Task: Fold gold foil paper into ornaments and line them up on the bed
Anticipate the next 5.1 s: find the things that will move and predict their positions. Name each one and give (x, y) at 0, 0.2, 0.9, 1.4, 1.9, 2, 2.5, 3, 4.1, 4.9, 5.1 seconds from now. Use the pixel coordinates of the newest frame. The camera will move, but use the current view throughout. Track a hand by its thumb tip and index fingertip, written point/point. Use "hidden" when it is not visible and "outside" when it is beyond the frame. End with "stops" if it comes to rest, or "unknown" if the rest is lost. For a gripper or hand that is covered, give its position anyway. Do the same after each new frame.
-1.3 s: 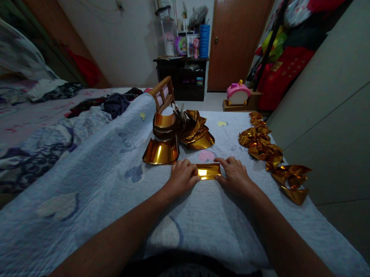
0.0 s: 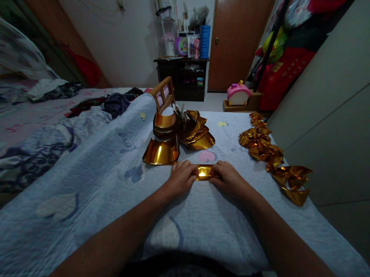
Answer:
gold foil sheet with white back: (204, 172) (205, 172) (204, 171) (205, 171) (207, 169) (210, 169) (209, 174) (208, 169) (213, 172) (202, 163) (204, 165)
left hand: (195, 176)/(197, 176) (197, 174)/(197, 171) (201, 175)/(198, 159) (202, 179)/(202, 161) (200, 178)/(204, 174) (196, 178)/(203, 176) (197, 178)/(201, 177) (205, 172)/(200, 172) (199, 167)/(196, 165) (207, 178)/(207, 168) (203, 169)/(203, 167)
right hand: (212, 179)/(213, 178) (213, 178)/(215, 179) (214, 173)/(215, 176) (215, 172)/(216, 175) (217, 172)/(213, 160) (219, 171)/(213, 158) (221, 177)/(215, 174) (216, 173)/(215, 173) (218, 167)/(222, 166) (207, 183)/(205, 172) (211, 173)/(213, 172)

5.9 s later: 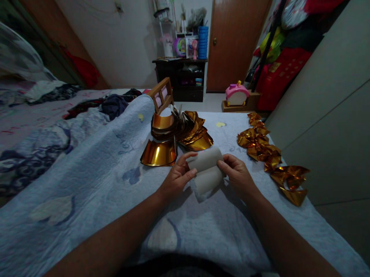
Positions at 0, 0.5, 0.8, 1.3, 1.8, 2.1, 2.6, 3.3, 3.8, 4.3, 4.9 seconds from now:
gold foil sheet with white back: (206, 172) (205, 168) (202, 167) (202, 166) (201, 163) (202, 162) (202, 162) (203, 162) (204, 162) stops
left hand: (199, 170)/(199, 158) (200, 171)/(201, 165) (197, 169)/(198, 163) (198, 169)/(197, 163) (199, 175)/(199, 163) (199, 175)/(202, 166) (201, 180)/(203, 167) (200, 173)/(200, 172) (201, 171)/(194, 173) stops
right hand: (216, 162)/(216, 165) (218, 164)/(216, 153) (218, 171)/(212, 164) (213, 178)/(208, 169) (211, 171)/(210, 173) (212, 167)/(212, 171) (212, 165)/(215, 168) (211, 166)/(210, 161) (212, 166)/(212, 166) (210, 168)/(209, 166) (212, 168)/(211, 169)

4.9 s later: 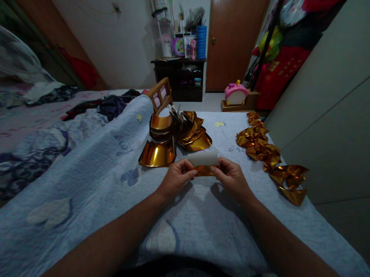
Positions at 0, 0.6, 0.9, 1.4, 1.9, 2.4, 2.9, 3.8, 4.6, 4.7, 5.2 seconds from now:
left hand: (199, 172)/(192, 173) (199, 171)/(192, 172) (198, 171)/(191, 172) (199, 172)/(191, 173) (198, 169)/(187, 155) (200, 169)/(200, 166) (199, 168)/(198, 168) (199, 169)/(200, 164) (197, 170)/(197, 167) stops

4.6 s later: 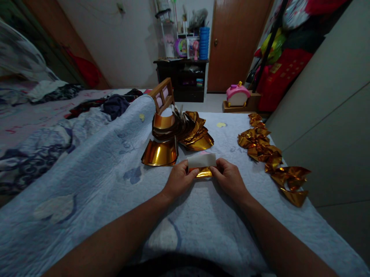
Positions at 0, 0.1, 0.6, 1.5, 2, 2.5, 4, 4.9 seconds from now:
left hand: (199, 170)/(199, 166) (198, 169)/(199, 167) (196, 169)/(199, 166) (195, 171)/(196, 163) (202, 176)/(203, 176) (200, 176)/(204, 175) (199, 185)/(203, 180) (199, 186)/(205, 177)
right hand: (211, 168)/(212, 170) (212, 168)/(212, 170) (212, 168)/(213, 170) (213, 168)/(214, 162) (212, 168)/(209, 169) (206, 170)/(205, 171) (210, 171)/(206, 161) (206, 178)/(197, 174)

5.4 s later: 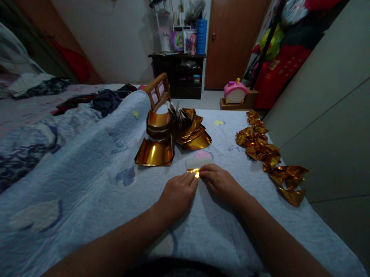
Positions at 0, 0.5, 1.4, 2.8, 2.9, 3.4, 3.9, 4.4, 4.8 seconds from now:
gold foil sheet with white back: (199, 170) (199, 170) (200, 171) (203, 169) (204, 168) (205, 165) (204, 164) (203, 164) (197, 161)
left hand: (193, 185)/(198, 180) (190, 184)/(191, 186) (197, 174)/(200, 175) (195, 177)/(201, 173) (194, 176)/(199, 169) (195, 168)/(193, 161) (195, 168)/(193, 168) (197, 168)/(197, 164) (192, 161)/(192, 159)
right hand: (205, 177)/(196, 179) (206, 177)/(196, 179) (204, 171)/(198, 161) (211, 171)/(209, 164) (211, 170)/(210, 163) (212, 168)/(214, 158) (210, 168)/(206, 166) (207, 173)/(203, 164) (207, 174)/(204, 162)

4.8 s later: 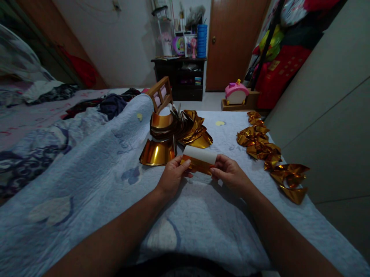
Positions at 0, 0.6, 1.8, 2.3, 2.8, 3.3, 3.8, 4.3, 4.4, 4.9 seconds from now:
gold foil sheet with white back: (199, 160) (194, 161) (197, 168) (198, 172) (196, 166) (198, 170) (199, 171) (201, 172) (203, 172) (199, 176)
left hand: (193, 160)/(194, 159) (192, 158)/(191, 156) (199, 165)/(191, 153) (199, 169)/(195, 157) (197, 163)/(190, 155) (199, 165)/(199, 159) (201, 167)/(202, 161) (200, 168)/(203, 160) (202, 169)/(203, 160) (198, 168)/(201, 165)
right hand: (209, 172)/(206, 161) (212, 169)/(214, 149) (206, 172)/(195, 160) (211, 171)/(199, 161) (213, 170)/(204, 172) (213, 178)/(201, 168) (207, 172)/(202, 173) (213, 169)/(206, 170) (213, 168)/(208, 169) (209, 178)/(201, 175)

